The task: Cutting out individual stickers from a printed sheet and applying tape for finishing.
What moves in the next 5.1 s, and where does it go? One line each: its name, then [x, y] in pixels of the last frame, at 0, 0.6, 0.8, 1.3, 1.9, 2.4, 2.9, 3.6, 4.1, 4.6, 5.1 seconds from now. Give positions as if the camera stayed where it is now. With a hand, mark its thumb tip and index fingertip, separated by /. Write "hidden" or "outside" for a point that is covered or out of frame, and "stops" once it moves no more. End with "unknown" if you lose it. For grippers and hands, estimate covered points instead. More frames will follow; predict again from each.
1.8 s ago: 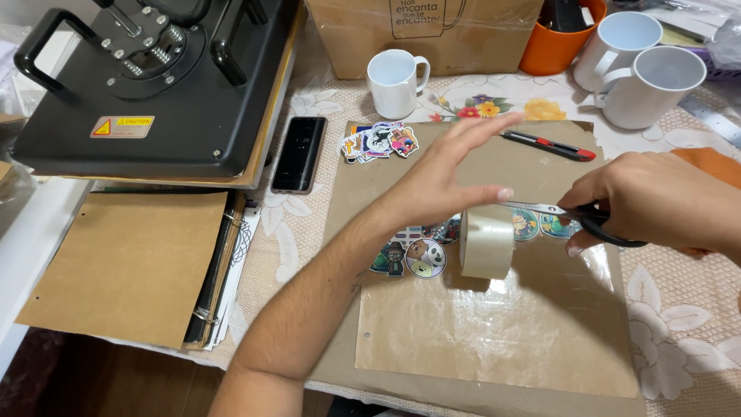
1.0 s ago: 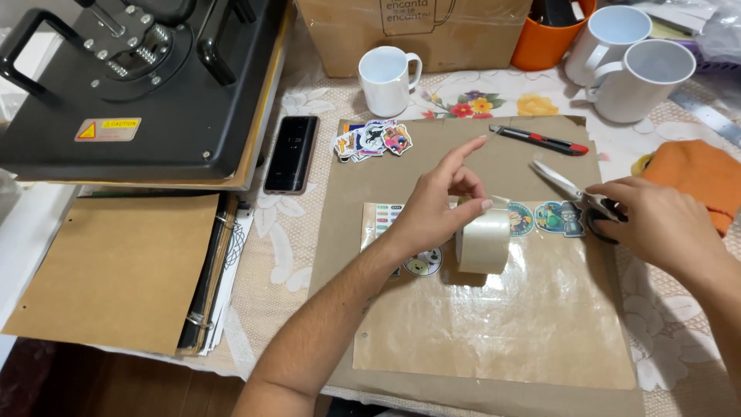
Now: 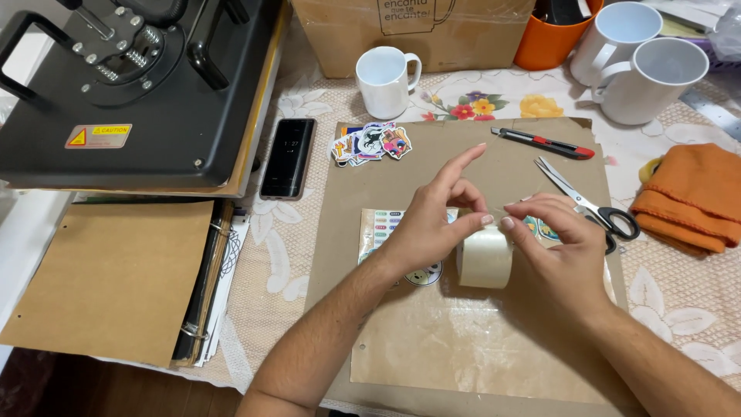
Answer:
roll of clear packing tape: [485, 255] [484, 245] [510, 204] [534, 107] [547, 106] stops
strip of clear tape: hidden hidden hidden hidden [530, 235] [535, 288] [527, 271] [531, 256] [514, 237] [510, 221] [523, 212]
left hand: [490, 218]/[484, 145] [482, 215]/[451, 127] [450, 178]/[428, 121] [477, 207]/[474, 200] [503, 243]/[507, 227] [522, 299]/[519, 282] [486, 294]/[505, 302] [490, 255]/[493, 224] [481, 227]/[481, 182] [482, 224]/[485, 203] [484, 242]/[469, 163]
right hand: [506, 222]/[509, 217] [477, 265]/[480, 258] [507, 242]/[533, 242] [516, 133]/[520, 112] [538, 274]/[570, 240] [636, 308]/[558, 285] [561, 259]/[573, 270] [563, 272]/[574, 267] [538, 249]/[565, 234] [594, 255]/[556, 229] [568, 239]/[575, 223]

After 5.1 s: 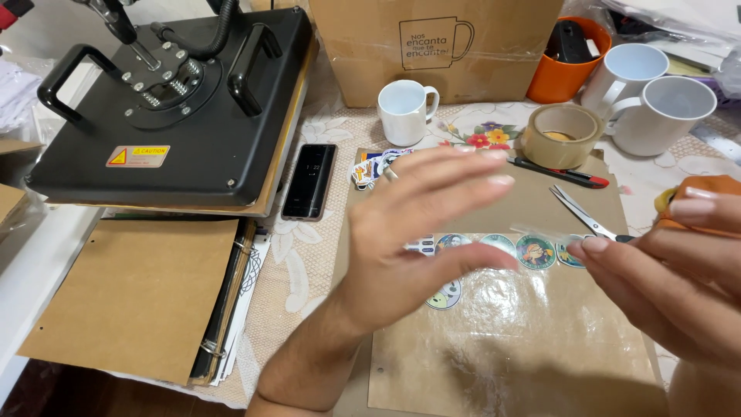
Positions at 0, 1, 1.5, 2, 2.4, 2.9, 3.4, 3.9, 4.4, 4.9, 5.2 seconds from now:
black-handled scissors: [597, 227] [597, 227] [597, 228] [665, 262] [556, 266] [562, 260] [557, 243] [531, 240] [532, 192] stops
strip of clear tape: [546, 234] [543, 214] [537, 212] [556, 208] [556, 227] [558, 221] [452, 204] [309, 181] [106, 149] [59, 163] [148, 144]
left hand: [515, 259]/[502, 184] [513, 222]/[514, 212] [509, 221]/[512, 205] [520, 220]/[524, 204] [533, 227]/[535, 221] [535, 227]/[535, 218] [522, 225]/[507, 196] [486, 191]/[463, 152] [226, 196]/[86, 176] [254, 214]/[122, 190] [298, 219]/[190, 198]
right hand: [591, 261]/[599, 246] [639, 218]/[666, 153] [618, 260]/[619, 241] [602, 283]/[614, 258] [501, 315]/[515, 279] [505, 297]/[518, 277] [522, 254]/[564, 271] [520, 263]/[540, 235] [467, 188]/[463, 170] [409, 179]/[426, 155] [419, 158]/[428, 154]

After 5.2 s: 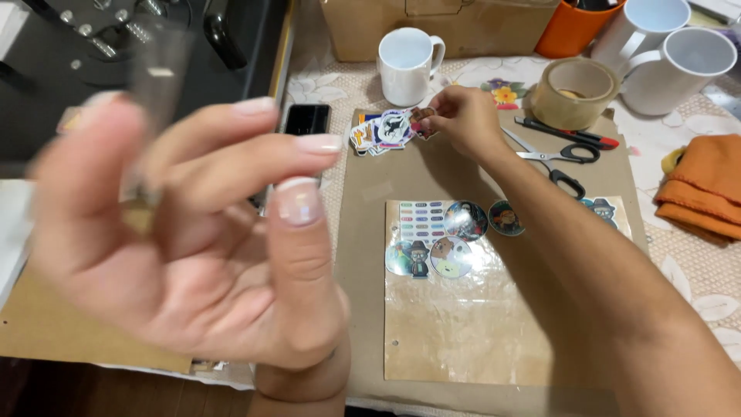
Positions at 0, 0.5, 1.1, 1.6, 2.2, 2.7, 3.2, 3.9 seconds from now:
pink cartoon girl sticker: [424, 122] [643, 234] [642, 226] [648, 216] [580, 171] [495, 257] stops
left hand: [348, 199]/[229, 177] [535, 264]/[583, 251] [640, 307]/[666, 305] [625, 300]/[645, 282] [575, 220]/[441, 87] [460, 277]/[458, 213] [463, 282]/[485, 238] [471, 295]/[484, 244]
right hand: [425, 123]/[435, 119] [635, 284]/[611, 256] [638, 306]/[613, 272] [633, 288]/[610, 272] [607, 170]/[601, 159] [511, 248]/[510, 212] [511, 246]/[508, 206] [503, 235]/[514, 217]

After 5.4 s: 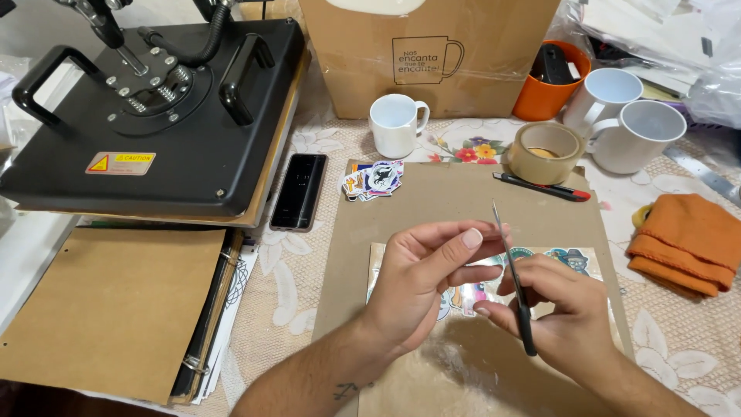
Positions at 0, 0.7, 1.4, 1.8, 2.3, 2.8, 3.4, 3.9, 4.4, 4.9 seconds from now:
black-handled scissors: [515, 278] [509, 261] [486, 223] [490, 214] [495, 203] stops
strip of clear tape: [492, 233] [394, 186] [276, 129] [76, 157] [30, 184] [35, 189] [91, 180] hidden hidden hidden
black and white figure sticker: [383, 177] [383, 177] [383, 177] [383, 177] [384, 174] [387, 175] [429, 211] [518, 247] [505, 255] [503, 306]
left hand: [475, 237]/[495, 232] [470, 226]/[468, 215] [343, 167]/[325, 139] [180, 201]/[62, 153] [141, 228]/[16, 181] [149, 235]/[21, 186] [189, 235]/[81, 177] [471, 313]/[361, 185] [463, 269]/[426, 264] [434, 406]/[441, 393]
right hand: [479, 307]/[501, 295] [535, 262]/[528, 262] [500, 250]/[498, 227] [460, 188]/[442, 189] [409, 182]/[420, 187] [387, 186]/[396, 174] [443, 216]/[438, 211] [519, 273]/[530, 268] [532, 275]/[527, 263] [561, 333]/[534, 309]

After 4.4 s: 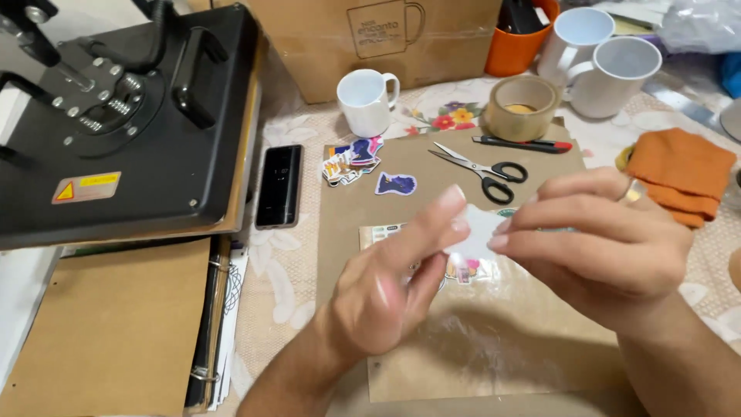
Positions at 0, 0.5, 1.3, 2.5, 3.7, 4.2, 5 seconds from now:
strip of clear tape: hidden hidden hidden hidden [486, 257] [465, 259] [459, 250]
black and white figure sticker: [477, 234] [476, 291] [478, 286] [495, 261] stops
left hand: [440, 252]/[391, 261] [419, 401]/[412, 398] [414, 383]/[428, 338] [483, 308]/[484, 244] [474, 283]/[483, 250] [468, 271]/[460, 243] [448, 255]/[449, 248]
right hand: [509, 248]/[504, 236] [542, 304]/[515, 283] [540, 305]/[512, 283] [509, 261]/[511, 229] [491, 265]/[490, 257] [490, 262]/[490, 264] [501, 188]/[487, 168]

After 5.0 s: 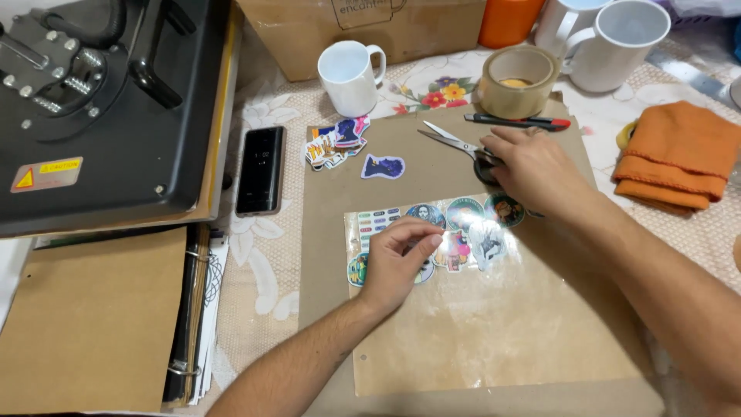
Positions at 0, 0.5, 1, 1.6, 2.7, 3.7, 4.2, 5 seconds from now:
black-handled scissors: [472, 149] [494, 194] [495, 249] [496, 234] [451, 141] [425, 143] stops
strip of clear tape: [452, 235] [452, 198] [474, 196] [474, 183] [44, 106] outside outside outside
pile of cut-out stickers: [336, 142] [336, 142] [336, 142] [336, 142] [336, 142] [336, 142] [334, 146] [398, 159]
left hand: [441, 240]/[441, 232] [433, 203]/[436, 195] [462, 200]/[467, 196] [451, 192]/[462, 191] [141, 170]/[52, 133] [64, 225]/outside [95, 227]/outside [139, 194]/[11, 151]
right hand: [497, 169]/[482, 148] [489, 229]/[482, 189] [464, 283]/[484, 261] [469, 253]/[494, 261] [439, 159]/[430, 142] [396, 178]/[399, 163] [309, 190]/[308, 143] [417, 182]/[400, 140]

